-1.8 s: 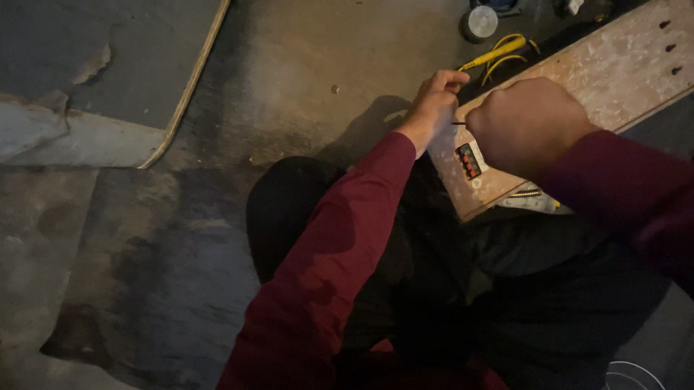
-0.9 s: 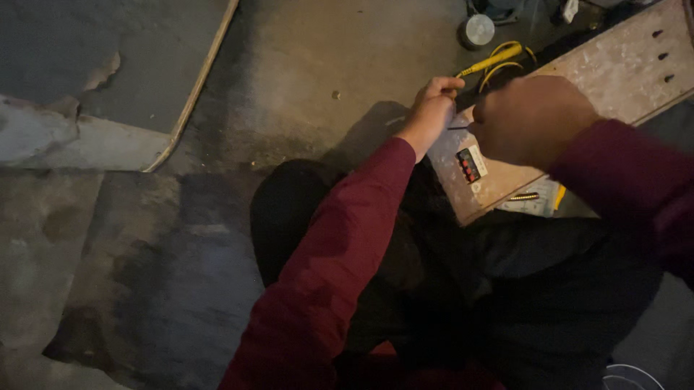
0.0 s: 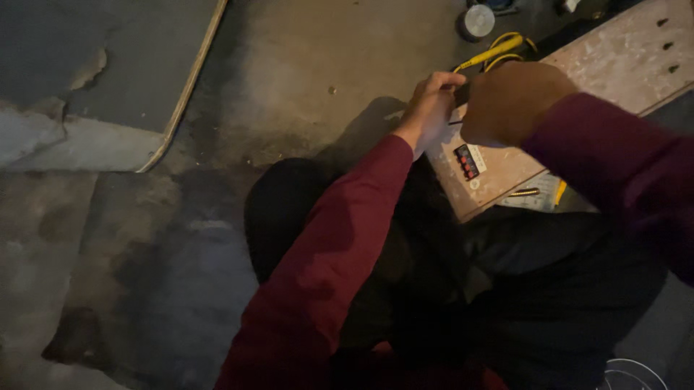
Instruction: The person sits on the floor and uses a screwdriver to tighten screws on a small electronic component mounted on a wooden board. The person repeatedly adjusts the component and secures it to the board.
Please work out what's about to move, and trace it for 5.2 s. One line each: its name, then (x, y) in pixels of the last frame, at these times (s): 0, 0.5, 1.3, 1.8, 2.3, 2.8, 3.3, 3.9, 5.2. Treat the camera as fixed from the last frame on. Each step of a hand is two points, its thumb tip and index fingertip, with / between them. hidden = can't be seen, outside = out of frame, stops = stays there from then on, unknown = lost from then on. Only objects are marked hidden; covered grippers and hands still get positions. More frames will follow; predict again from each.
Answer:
screwdriver: (461, 122) (461, 126) (456, 128) (461, 128) (455, 126) (451, 133) (495, 128) (474, 152) (479, 146)
left hand: (448, 96)/(461, 83) (446, 103)/(456, 81) (441, 102)/(452, 86) (441, 105)/(453, 86) (450, 103)/(456, 81) (444, 100)/(450, 79) (442, 111)/(458, 89) (430, 107)/(443, 93) (431, 112)/(450, 100)
right hand: (482, 125)/(494, 115) (485, 144)/(497, 133) (490, 139)/(496, 141) (471, 131)/(482, 141) (483, 132)/(496, 135) (477, 160)/(485, 150) (498, 140)/(498, 119) (487, 159)/(477, 155) (481, 151)/(496, 147)

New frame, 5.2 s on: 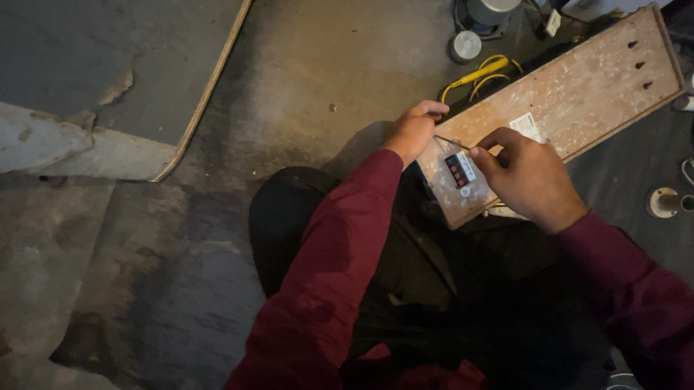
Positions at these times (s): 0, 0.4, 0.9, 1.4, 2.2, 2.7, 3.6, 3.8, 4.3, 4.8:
screwdriver: (470, 149) (471, 150) (457, 133) (456, 129) (442, 131) (448, 132) (450, 131) (445, 131) stops
left hand: (427, 123)/(445, 111) (430, 121)/(447, 109) (432, 122)/(448, 115) (434, 123)/(449, 114) (431, 124)/(448, 113) (437, 118)/(451, 109) (436, 111)/(454, 110) (438, 117)/(455, 113) (435, 117)/(449, 109) (433, 113)/(449, 105)
right hand: (471, 153)/(485, 150) (471, 154)/(485, 150) (469, 134)/(487, 140) (468, 132)/(480, 133) (472, 142)/(465, 133) (459, 147)/(478, 151) (467, 148)/(483, 145) (463, 134)/(476, 127) (462, 142)/(460, 137) (464, 164)/(471, 154)

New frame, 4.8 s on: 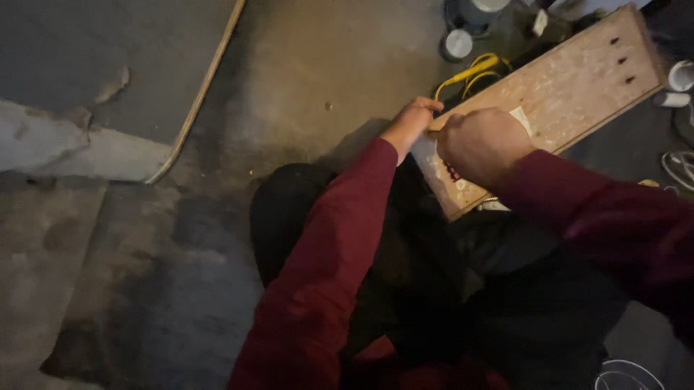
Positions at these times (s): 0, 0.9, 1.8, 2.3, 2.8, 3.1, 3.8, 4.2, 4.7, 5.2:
screwdriver: (438, 132) (449, 131) (458, 133) (442, 130) (454, 132) (446, 131) (448, 134) (448, 124) (439, 115) (446, 112)
left hand: (428, 116)/(443, 109) (428, 115)/(442, 110) (428, 112)/(444, 109) (435, 104)/(444, 104) (432, 113)/(445, 109) (430, 115)/(444, 105) (427, 133)/(426, 111) (432, 123)/(438, 119) (410, 108)/(424, 105) (429, 120)/(419, 112)
right hand: (462, 162)/(468, 152) (457, 135)/(483, 130) (467, 124)/(476, 132) (455, 134)/(468, 141) (479, 146)/(481, 142) (470, 142)/(480, 142) (463, 130)/(454, 120) (456, 123)/(471, 122) (457, 109)/(473, 99) (454, 110)/(466, 106)

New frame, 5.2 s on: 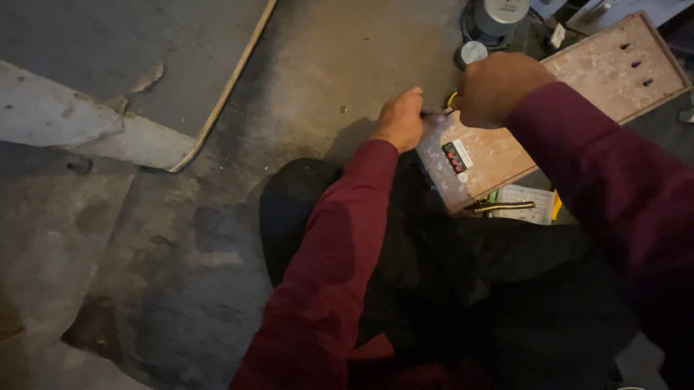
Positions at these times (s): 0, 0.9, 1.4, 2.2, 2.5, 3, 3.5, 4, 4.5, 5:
wooden speaker box with terminal block: (553, 105) (552, 98) (554, 107) (557, 110) (555, 110) (557, 109) (558, 110) (564, 111) (545, 115) (546, 120)
screwdriver: (453, 109) (446, 98) (452, 100) (453, 109) (447, 111) (448, 111) (450, 113) (453, 116) (456, 107) (476, 146)
left hand: (440, 120)/(430, 112) (428, 111)/(433, 101) (446, 116)/(444, 108) (444, 123)/(453, 109) (440, 118)/(448, 106) (431, 123)/(445, 110) (440, 114)/(447, 107) (431, 121)/(448, 105) (421, 122)/(443, 111) (433, 152)/(457, 120)
right hand: (461, 107)/(473, 105) (469, 107)/(474, 107) (460, 43)/(457, 43) (478, 39)/(470, 76) (470, 53)/(465, 89) (470, 52)/(468, 86) (488, 46)/(475, 74) (467, 54)/(466, 91) (492, 36)/(484, 74) (481, 150)/(496, 154)

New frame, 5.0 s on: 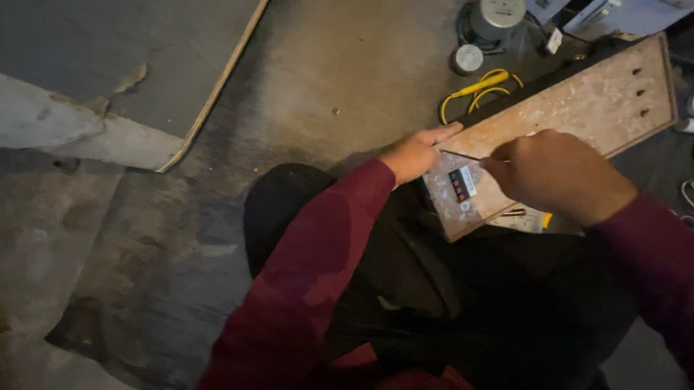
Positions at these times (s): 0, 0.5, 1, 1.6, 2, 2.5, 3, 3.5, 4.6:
left hand: (433, 160)/(460, 126) (435, 159)/(459, 126) (432, 170)/(462, 130) (436, 172)/(466, 131) (438, 176)/(467, 135) (437, 178)/(467, 135) (439, 179)/(469, 133) (450, 172)/(467, 135) (445, 187)/(472, 131)
right hand: (487, 166)/(502, 169) (479, 168)/(466, 177) (491, 170)/(496, 173) (496, 174)/(483, 186) (487, 170)/(485, 179) (494, 165)/(505, 172) (494, 181)/(500, 178) (497, 193)/(502, 187) (490, 180)/(501, 178)

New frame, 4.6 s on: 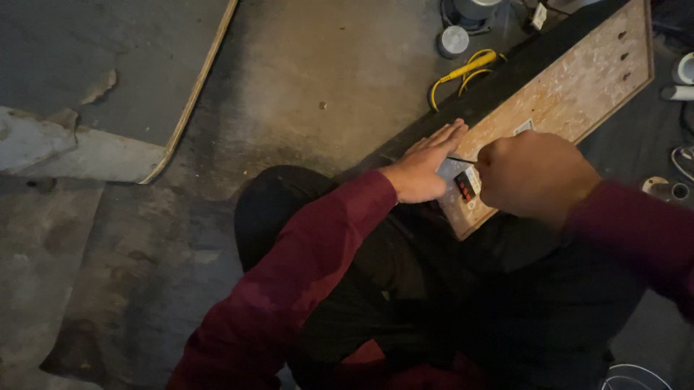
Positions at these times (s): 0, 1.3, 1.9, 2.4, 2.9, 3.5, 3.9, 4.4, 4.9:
screwdriver: (476, 163) (478, 157) (477, 169) (476, 163) (477, 166) (461, 158) (463, 154) (495, 176) (486, 173)
left hand: (439, 183)/(464, 122) (440, 181)/(467, 123) (440, 179)/(466, 125) (440, 180)/(468, 125) (438, 179)/(468, 126) (439, 173)/(464, 117) (435, 163)/(465, 116) (431, 162)/(460, 117) (431, 159)/(462, 118)
right hand: (487, 177)/(497, 174) (490, 165)/(494, 170) (483, 188)/(492, 182) (493, 175)/(499, 176) (491, 176)/(484, 189) (484, 179)/(491, 172) (493, 173)/(497, 157) (499, 187)/(497, 170) (490, 184)/(493, 175)

